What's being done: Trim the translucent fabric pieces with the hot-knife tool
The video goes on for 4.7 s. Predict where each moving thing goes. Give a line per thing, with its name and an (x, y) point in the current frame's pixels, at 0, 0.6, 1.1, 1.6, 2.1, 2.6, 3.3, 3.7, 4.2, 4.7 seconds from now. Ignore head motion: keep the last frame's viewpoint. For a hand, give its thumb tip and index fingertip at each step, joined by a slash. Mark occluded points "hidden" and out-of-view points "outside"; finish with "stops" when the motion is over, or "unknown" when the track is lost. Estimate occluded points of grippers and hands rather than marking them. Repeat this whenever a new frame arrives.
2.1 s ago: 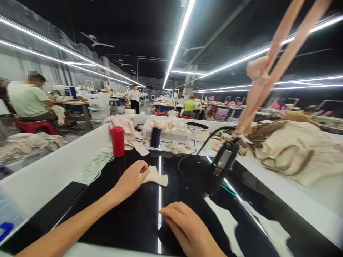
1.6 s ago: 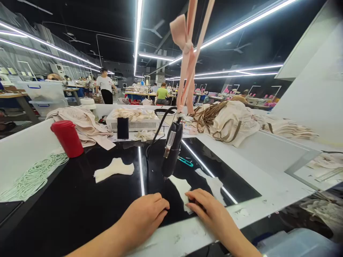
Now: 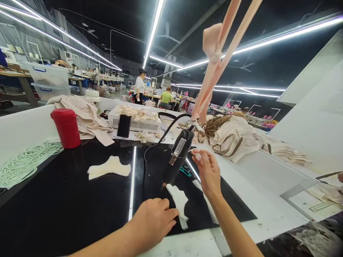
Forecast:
translucent fabric piece: (197, 155) (192, 224) (153, 232) (134, 223) (123, 224) (115, 224) (123, 217) (129, 206) (132, 203) (132, 204)
left hand: (173, 222)/(176, 216) (170, 197)/(174, 216) (156, 211)/(148, 216) (131, 203)/(124, 208) (127, 198)/(120, 200) (125, 196)/(120, 205) (129, 209)/(125, 221) (124, 206)/(126, 212) (119, 203)/(126, 199) (119, 201)/(124, 199)
right hand: (203, 153)/(199, 153) (206, 201)/(192, 209) (167, 213)/(161, 203) (148, 221)/(148, 228) (138, 226)/(136, 233) (147, 207)/(139, 205) (140, 209)/(135, 215) (146, 210)/(141, 212) (220, 204)/(215, 204) (219, 204)/(219, 209)

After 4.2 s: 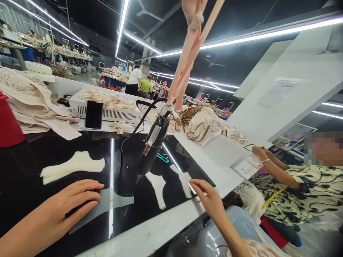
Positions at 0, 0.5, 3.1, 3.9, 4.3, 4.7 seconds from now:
translucent fabric piece: (185, 181) (186, 181) (119, 245) (115, 230) (114, 226) (113, 223)
left hand: (92, 204)/(100, 197) (92, 202)/(98, 198) (120, 255)/(120, 253) (99, 231)/(99, 237) (93, 224)/(77, 241) (90, 219)/(68, 244)

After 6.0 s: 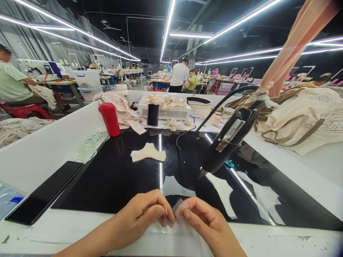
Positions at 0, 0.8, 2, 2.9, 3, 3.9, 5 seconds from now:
translucent fabric piece: (176, 218) (177, 189) (170, 186) (172, 184) (172, 184) (172, 183) (178, 190)
left hand: (167, 207)/(170, 218) (174, 187)/(170, 191) (164, 187)/(164, 194) (177, 196)/(176, 190) (177, 196)/(176, 188) (177, 195)/(175, 186) (183, 206)/(179, 194)
right hand: (182, 208)/(180, 218) (185, 191)/(183, 197) (182, 189)/(175, 185) (181, 189)/(174, 183) (181, 190)/(174, 183) (182, 189)/(175, 181) (227, 178)/(238, 163)

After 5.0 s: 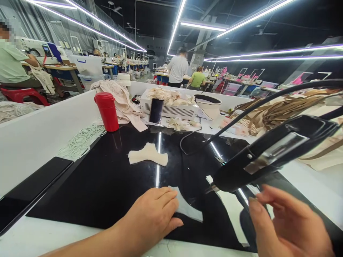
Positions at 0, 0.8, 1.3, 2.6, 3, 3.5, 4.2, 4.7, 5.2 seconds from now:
black hot-knife tool: (271, 154) (246, 161) (242, 160) (225, 157) (236, 156) (290, 189) (283, 188) (289, 197) (265, 185)
left hand: (185, 224)/(180, 206) (189, 237)/(181, 212) (189, 237)/(182, 211) (189, 233)/(181, 210) (187, 234)/(182, 211) (185, 230)/(183, 210) (182, 229)/(183, 212) (182, 229)/(184, 212) (161, 198)/(170, 192)
right hand: (244, 199)/(261, 183) (213, 168)/(222, 153) (208, 163)/(221, 151) (199, 161)/(211, 151) (210, 161)/(221, 149) (254, 190)/(266, 169) (247, 187)/(260, 170) (253, 197)/(264, 178) (224, 194)/(239, 179)

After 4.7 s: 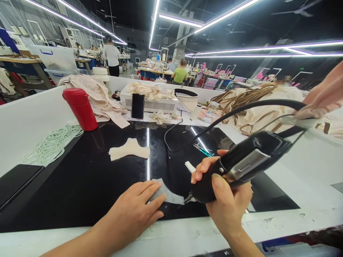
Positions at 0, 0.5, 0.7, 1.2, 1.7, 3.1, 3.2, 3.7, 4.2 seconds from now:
black hot-knife tool: (238, 167) (221, 163) (203, 159) (194, 156) (200, 157) (207, 157) (207, 156) (205, 155) (167, 153)
translucent fabric piece: (162, 191) (157, 193) (157, 192) (154, 196) stops
translucent fabric piece: (163, 192) (157, 193) (157, 192) (154, 196) stops
left hand: (163, 212)/(166, 197) (142, 188)/(151, 181) (133, 198)/(141, 192) (134, 214)/(141, 203) (131, 212)/(138, 201) (129, 217)/(136, 209) (129, 217)/(136, 208) (131, 216)/(137, 205) (133, 217)/(137, 204)
right hand: (212, 170)/(220, 155) (186, 171)/(199, 158) (170, 169)/(185, 160) (165, 165)/(182, 157) (169, 164)/(185, 153) (178, 162)/(194, 150) (178, 162)/(194, 151) (177, 159)/(192, 148) (140, 164)/(155, 150)

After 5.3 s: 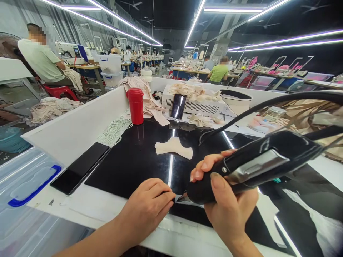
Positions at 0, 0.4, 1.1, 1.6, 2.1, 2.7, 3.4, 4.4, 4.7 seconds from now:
black hot-knife tool: (250, 168) (301, 169) (291, 166) (276, 158) (276, 159) (280, 166) (315, 171) (287, 162) (280, 163)
translucent fabric piece: (194, 202) (199, 201) (201, 199) (203, 198) (203, 198) (203, 198) (198, 194) (189, 187) (188, 189)
translucent fabric piece: (194, 202) (199, 201) (201, 199) (203, 198) (203, 198) (203, 198) (198, 194) (189, 187) (188, 189)
left hand: (173, 200)/(178, 198) (177, 209)/(182, 210) (190, 217)/(203, 191) (193, 218)/(202, 187) (193, 225)/(202, 186) (193, 228)/(205, 189) (186, 218)/(189, 194) (192, 212)/(198, 187) (190, 223)/(196, 186)
right hand: (209, 170)/(222, 156) (249, 167)/(264, 154) (245, 166)/(260, 154) (235, 159)/(249, 148) (232, 160)/(247, 149) (235, 167)/(247, 155) (264, 171)/(275, 155) (242, 162)/(258, 153) (234, 163)/(252, 159)

